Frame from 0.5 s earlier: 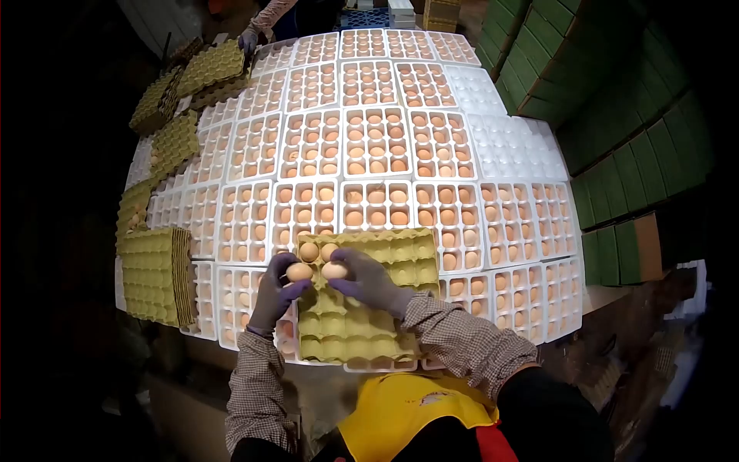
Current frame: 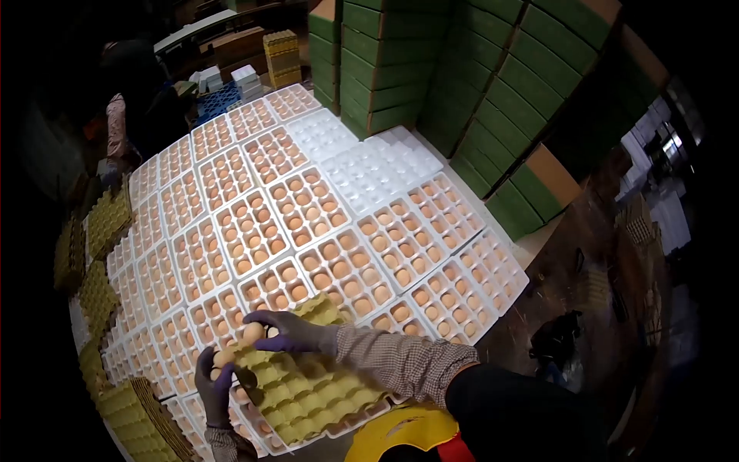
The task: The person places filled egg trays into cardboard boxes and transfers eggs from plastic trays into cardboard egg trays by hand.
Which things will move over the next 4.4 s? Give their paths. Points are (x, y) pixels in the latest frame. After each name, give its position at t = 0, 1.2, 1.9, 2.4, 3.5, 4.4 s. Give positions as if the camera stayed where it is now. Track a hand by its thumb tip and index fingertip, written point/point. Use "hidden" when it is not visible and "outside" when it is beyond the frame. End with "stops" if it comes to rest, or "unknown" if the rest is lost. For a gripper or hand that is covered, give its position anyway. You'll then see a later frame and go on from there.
yellow cardboard egg tray: (303, 372) (303, 381) (177, 334) stops
yellow cardboard tray with eggs: hidden hidden (309, 367) (397, 252) (404, 248) (404, 248)
handful of brown eggs: (254, 333) (382, 190) stops
handful of brown eggs: hidden hidden (317, 415) (317, 415) (379, 273) (351, 169)
handful of brown eggs: hidden hidden (341, 400) (341, 400) (412, 266) (372, 155)
left hand: (225, 362)/(210, 348) (255, 406)/(266, 418) (255, 369)/(266, 360) (355, 259)/(360, 265) (393, 264)/(385, 247) (363, 164)/(357, 152)
right hand: (256, 347)/(245, 318) (370, 362)/(364, 339) (334, 348)/(353, 324) (445, 209)/(444, 197) (420, 270)/(414, 261) (360, 142)/(357, 136)

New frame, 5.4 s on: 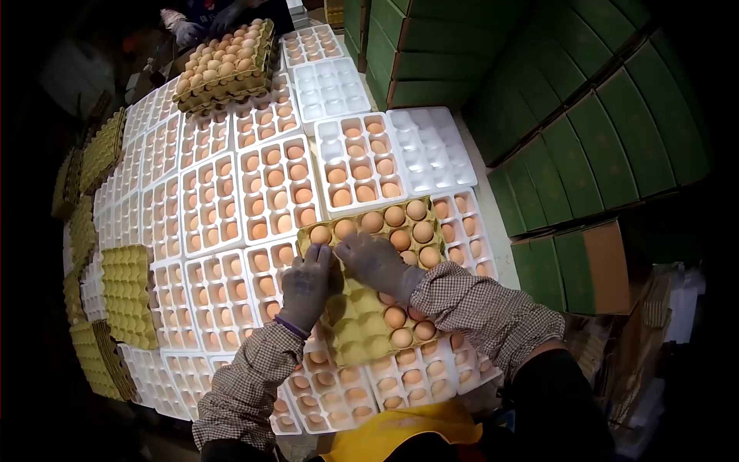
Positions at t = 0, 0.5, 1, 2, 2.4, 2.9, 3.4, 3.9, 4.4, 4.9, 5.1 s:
handful of brown eggs: (320, 237) (319, 234) (326, 143) stops
handful of brown eggs: (345, 232) (353, 216) (415, 169) (412, 163) stops
handful of brown eggs: hidden hidden hidden (412, 296) (412, 296) (412, 265) (484, 187) (448, 177) hidden hidden hidden
handful of brown eggs: hidden hidden hidden hidden hidden (375, 340) (394, 315) (381, 284) (429, 144) (439, 138) (438, 146)
left hand: (328, 275)/(321, 254) (325, 244)/(312, 227) (332, 156)/(334, 134) (411, 351)/(416, 331) (405, 342)/(397, 318) (378, 352)/(373, 332) (403, 326)/(402, 310) (406, 304)/(399, 287) (439, 160)/(441, 144) (451, 142)/(449, 126) (397, 226)/(388, 209)
right hand: (349, 267)/(344, 252) (358, 227)/(360, 204) (430, 172)/(410, 161) (423, 349)/(422, 330) (438, 306)/(436, 297) (416, 288)/(409, 272) (480, 192)/(482, 185) (444, 184)/(455, 170) (455, 146)/(457, 128) (460, 144)/(466, 126) (461, 163)/(465, 155)

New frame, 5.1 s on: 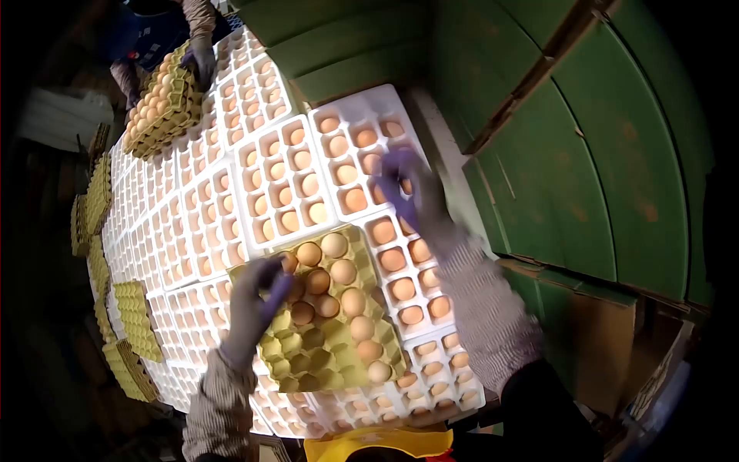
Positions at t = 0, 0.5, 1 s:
handful of brown eggs: (286, 264) (263, 276) (287, 182)
handful of brown eggs: (327, 306) (318, 298) (380, 104)
left hand: (289, 281)/(282, 259) (265, 284)/(260, 268) (295, 185)/(284, 159)
right hand: (374, 183)/(380, 169) (327, 323)/(316, 305) (375, 116)/(381, 105)

